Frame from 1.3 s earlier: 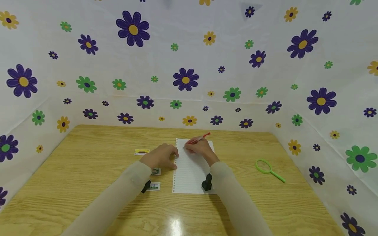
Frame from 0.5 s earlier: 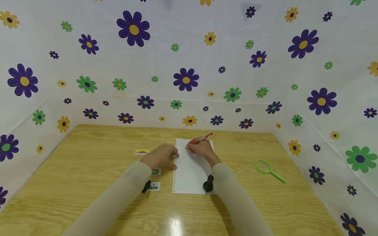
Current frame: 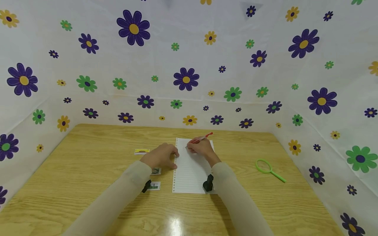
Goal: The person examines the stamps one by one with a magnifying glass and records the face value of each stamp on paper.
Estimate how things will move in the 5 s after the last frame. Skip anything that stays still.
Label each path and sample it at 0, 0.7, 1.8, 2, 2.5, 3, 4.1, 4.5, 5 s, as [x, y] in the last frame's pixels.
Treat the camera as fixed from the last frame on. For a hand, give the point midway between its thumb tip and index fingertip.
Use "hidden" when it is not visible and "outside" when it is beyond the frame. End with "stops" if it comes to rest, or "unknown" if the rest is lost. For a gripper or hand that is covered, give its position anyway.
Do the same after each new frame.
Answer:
red ballpoint pen: [200, 140] [200, 140] [200, 139] [200, 139] [201, 139] [207, 138] [225, 163] [232, 168] [236, 171]
right hand: [189, 144] [189, 144] [189, 144] [189, 144] [190, 143] [197, 144] [221, 152] [227, 155] [231, 158]

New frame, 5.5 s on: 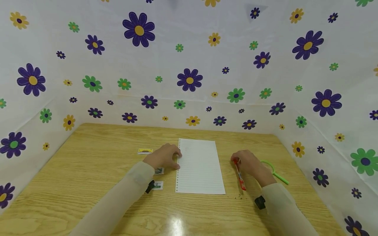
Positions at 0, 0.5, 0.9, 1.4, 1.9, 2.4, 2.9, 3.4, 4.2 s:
left hand: [182, 161] [182, 161] [182, 161] [182, 160] [184, 160] [174, 160] [161, 175] [157, 183] [156, 184]
right hand: [235, 161] [234, 162] [234, 163] [234, 163] [236, 161] [250, 160] [269, 166] [273, 169] [274, 172]

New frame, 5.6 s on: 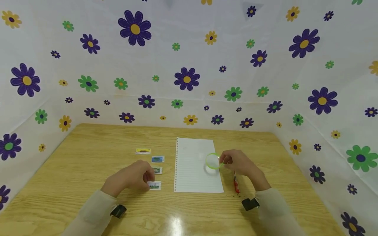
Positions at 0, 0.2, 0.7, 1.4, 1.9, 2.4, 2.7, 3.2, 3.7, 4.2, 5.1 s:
green magnifying glass: [218, 163] [210, 166] [192, 172] [179, 177] [174, 180] [171, 182] stops
right hand: [223, 163] [214, 165] [198, 171] [186, 176] [181, 179] [178, 181] [177, 181] stops

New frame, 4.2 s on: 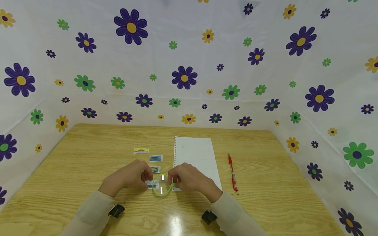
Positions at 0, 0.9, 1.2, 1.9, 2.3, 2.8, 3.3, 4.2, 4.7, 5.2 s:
green magnifying glass: [167, 184] [168, 183] [172, 181] [205, 167] [225, 162] [242, 157] [251, 158] [261, 163] [264, 165] [265, 166]
right hand: [174, 183] [175, 183] [179, 179] [210, 167] [228, 163] [244, 161] [253, 160] [264, 165] [266, 166] [267, 167]

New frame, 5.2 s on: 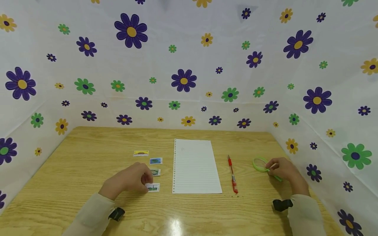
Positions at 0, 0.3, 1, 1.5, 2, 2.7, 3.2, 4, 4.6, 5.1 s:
red ballpoint pen: [233, 174] [233, 174] [233, 174] [233, 174] [233, 174] [232, 175] [226, 172] [218, 150] [215, 136] [210, 138]
right hand: [267, 169] [267, 169] [268, 162] [244, 159] [234, 162] [232, 162] [229, 162] [219, 151] [208, 146] [199, 144]

